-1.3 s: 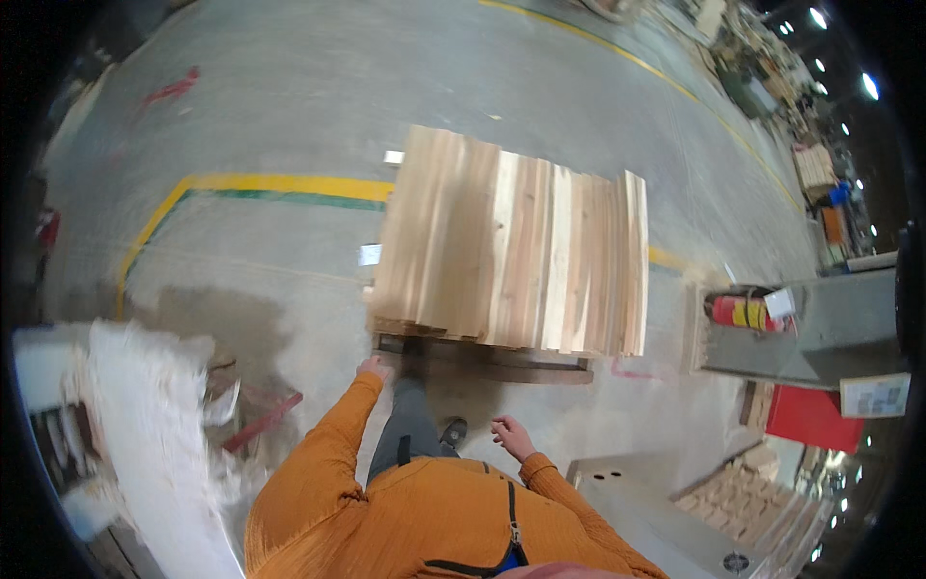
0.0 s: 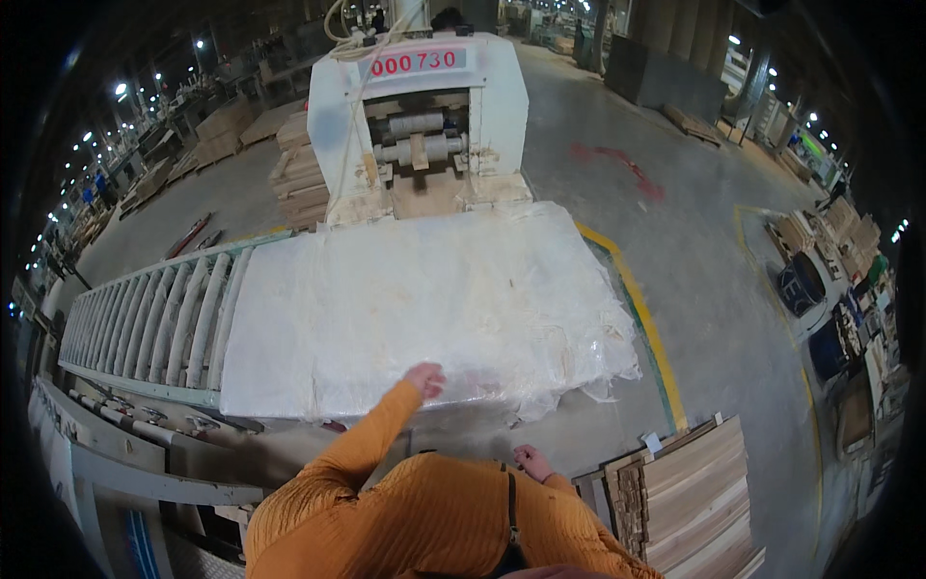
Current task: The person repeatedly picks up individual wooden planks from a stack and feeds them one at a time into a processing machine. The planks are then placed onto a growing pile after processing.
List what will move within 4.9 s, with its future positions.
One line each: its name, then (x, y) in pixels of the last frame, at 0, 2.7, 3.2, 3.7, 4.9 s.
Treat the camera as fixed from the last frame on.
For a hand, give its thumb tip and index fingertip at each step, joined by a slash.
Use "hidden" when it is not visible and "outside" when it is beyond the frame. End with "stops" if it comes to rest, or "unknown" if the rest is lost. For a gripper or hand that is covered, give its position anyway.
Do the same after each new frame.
long wooden plank: (418, 151) (483, 353) (488, 384) (522, 394) (586, 338)
left hand: (438, 364)/(439, 366) (467, 419)/(493, 433) (467, 454)/(498, 461) (516, 475)/(524, 474) (436, 515)/(427, 507)
right hand: (518, 454)/(517, 451) (517, 439)/(505, 443) (488, 460)/(479, 461) (513, 453)/(507, 448) (583, 420)/(595, 411)

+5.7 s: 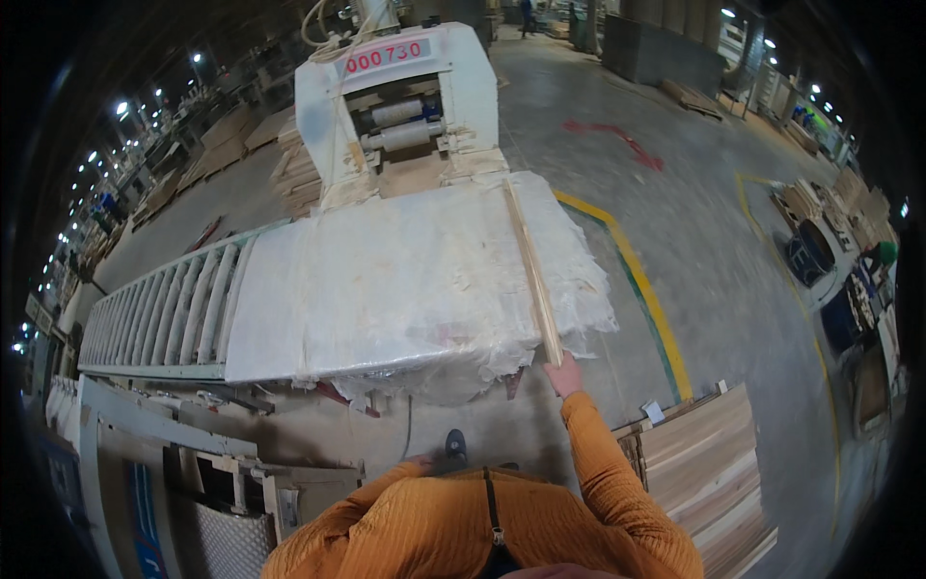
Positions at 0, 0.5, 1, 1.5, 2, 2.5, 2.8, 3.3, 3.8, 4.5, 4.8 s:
right hand: (547, 363)/(561, 354) (550, 366)/(562, 359) (551, 366)/(563, 356) (551, 366)/(564, 354) (551, 367)/(565, 354) (552, 367)/(564, 355) (550, 367)/(564, 357) (551, 370)/(564, 358) (551, 370)/(563, 362) (552, 377)/(568, 367) (555, 390)/(576, 379)

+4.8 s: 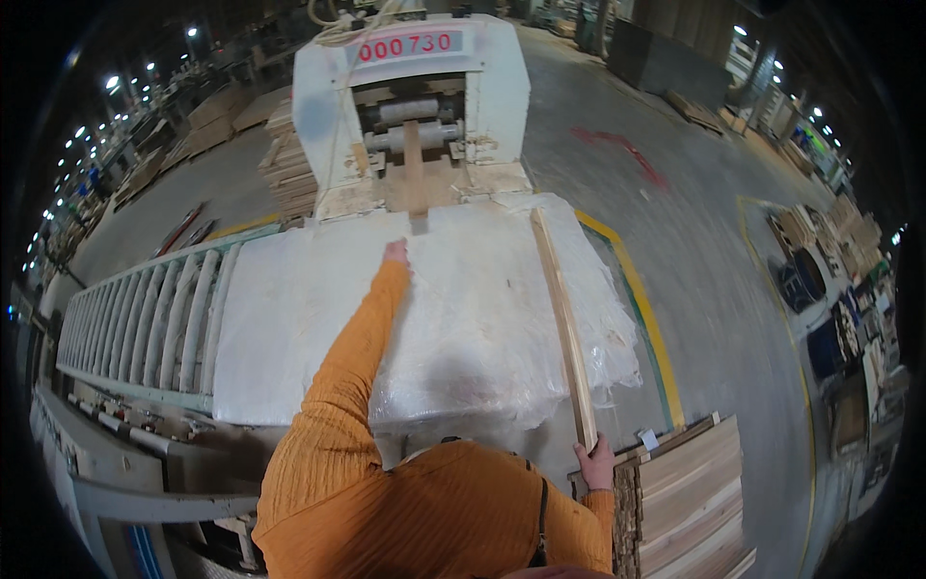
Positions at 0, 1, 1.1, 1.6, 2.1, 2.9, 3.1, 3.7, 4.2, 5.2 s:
long wooden plank: (566, 320) (563, 313) (564, 317) (568, 334) (568, 334) (568, 334) (568, 334) (564, 339) (564, 324) (561, 305)
long wooden plank: (414, 164) (423, 207) (430, 230) (496, 394) (503, 443) (586, 418) (609, 407) (596, 375) (581, 351) (572, 357)
left hand: (404, 235)/(404, 243) (437, 258)/(421, 269) (442, 278)/(427, 287) (469, 422)/(499, 438) (473, 461)/(497, 465) (548, 415)/(536, 416) (566, 399)/(548, 398) (582, 403)/(558, 369) (570, 418)/(558, 403) (469, 489)/(463, 480)
right hand: (578, 447)/(599, 434) (576, 436)/(583, 426) (576, 445)/(582, 435) (519, 446)/(506, 447) (488, 462)/(493, 458) (542, 497)/(553, 483) (551, 484)/(564, 471) (601, 462)/(581, 456) (599, 439)/(580, 427) (567, 411)/(576, 382)

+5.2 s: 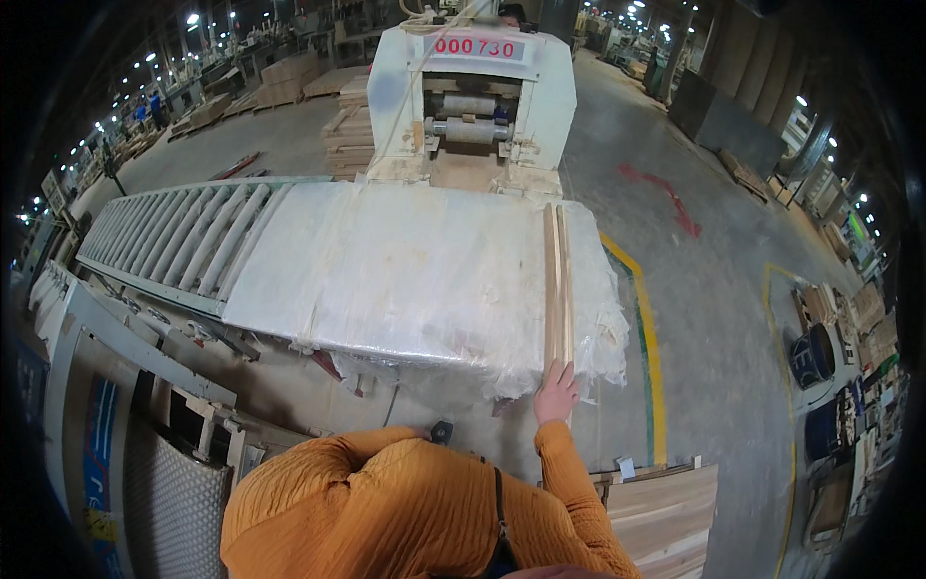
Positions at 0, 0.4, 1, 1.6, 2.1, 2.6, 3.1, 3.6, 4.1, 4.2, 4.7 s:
long wooden plank: (566, 297) (565, 300) (566, 299) (566, 301) (568, 300) (568, 298) (569, 296) (568, 301) (569, 315) stops
long wooden plank: hidden (470, 131) (470, 131) (470, 131) (470, 131) (466, 139) (466, 150) (475, 206) (477, 294) (474, 302) (488, 336)
left hand: (437, 446)/(433, 439) (420, 431)/(415, 421) (427, 436)/(427, 429) (465, 392)/(466, 391) (456, 237)/(457, 244) (455, 174)/(445, 182) (471, 198)/(454, 201) (475, 264)/(458, 265) (438, 370)/(460, 390) (437, 380)/(457, 401) (466, 409)/(473, 425)
right hand: (548, 389)/(562, 361) (548, 389)/(561, 360) (547, 390)/(561, 361) (545, 391)/(561, 362) (548, 392)/(561, 364) (549, 394)/(561, 366) (550, 394)/(562, 366) (548, 392)/(560, 367) (464, 388)/(449, 394) (456, 396)/(442, 404) (471, 413)/(457, 412)

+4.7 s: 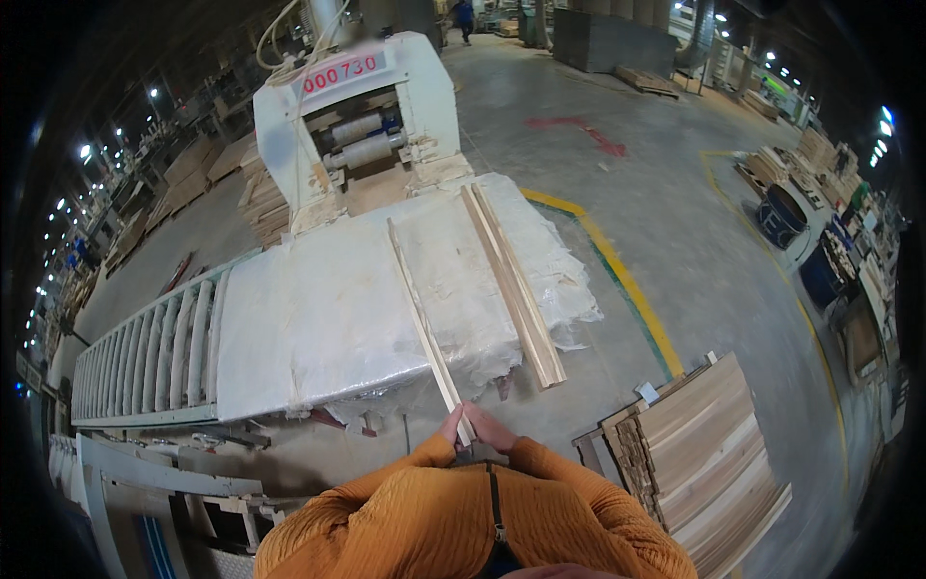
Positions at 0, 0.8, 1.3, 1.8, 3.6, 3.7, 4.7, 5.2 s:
long wooden plank: (522, 279) (522, 279) (522, 279) (524, 279) (524, 275) (523, 274) (512, 262) (510, 263)
long wooden plank: (425, 329) (435, 321) (489, 294) (496, 285) (490, 284) (490, 284) (483, 268) (481, 267)
left hand: (461, 404)/(476, 416) (476, 383)/(459, 377) (520, 362)/(495, 338) (527, 363)/(513, 345) (438, 439)/(432, 429) (438, 439)/(432, 429) (462, 391)/(464, 389) (398, 236)/(395, 234)
right hand: (467, 405)/(456, 410) (478, 441)/(483, 414) (513, 416)/(525, 390) (571, 389)/(549, 386) (520, 352)/(552, 328) (520, 353)/(552, 328) (511, 356)/(534, 320) (513, 357)/(534, 323)

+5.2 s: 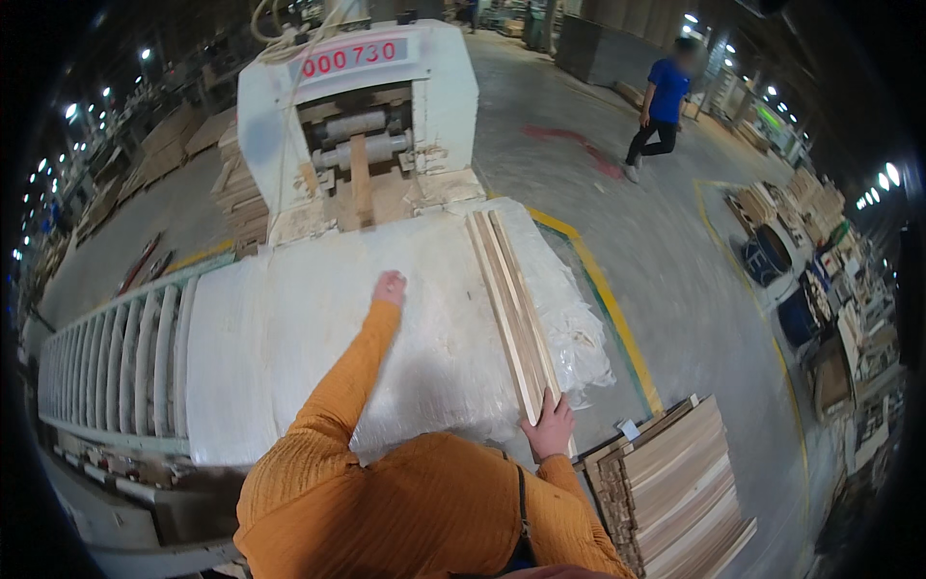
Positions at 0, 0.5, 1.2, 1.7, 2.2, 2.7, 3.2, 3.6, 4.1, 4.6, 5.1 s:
long wooden plank: (532, 321) (532, 312) (531, 321) (535, 327) (541, 343) (541, 343) (541, 343) (544, 342) (548, 338) (543, 322) (560, 345)
long wooden plank: (518, 324) (518, 316) (517, 324) (520, 329) (525, 345) (525, 345) (525, 345) (529, 344) (535, 341) (530, 326) (547, 348)
long wooden plank: (502, 327) (502, 319) (501, 327) (505, 332) (511, 349) (511, 349) (511, 349) (517, 349) (524, 344) (519, 328) (534, 352)
long wooden plank: (360, 177) (361, 169) (367, 208) (400, 310) (439, 419) (472, 452) (522, 395) (520, 355) (521, 345) (513, 328) (527, 355)
left hand: (403, 274)/(399, 269) (377, 208)/(353, 198) (389, 255)/(353, 233) (423, 344)/(407, 341) (455, 454)/(474, 458) (469, 430)/(470, 435) (510, 378)/(494, 369) (511, 354)/(479, 338) (514, 355)/(481, 325) (497, 367)/(490, 361) (485, 376)/(520, 392)
right hand: (526, 422)/(552, 390) (527, 423)/(553, 393) (528, 423)/(553, 390) (523, 418)/(543, 391) (474, 473)/(474, 481) (510, 517)/(507, 491) (560, 483)/(576, 468) (561, 460)/(558, 451) (579, 462)/(577, 456) (525, 454)/(568, 419) (542, 486)/(580, 439)

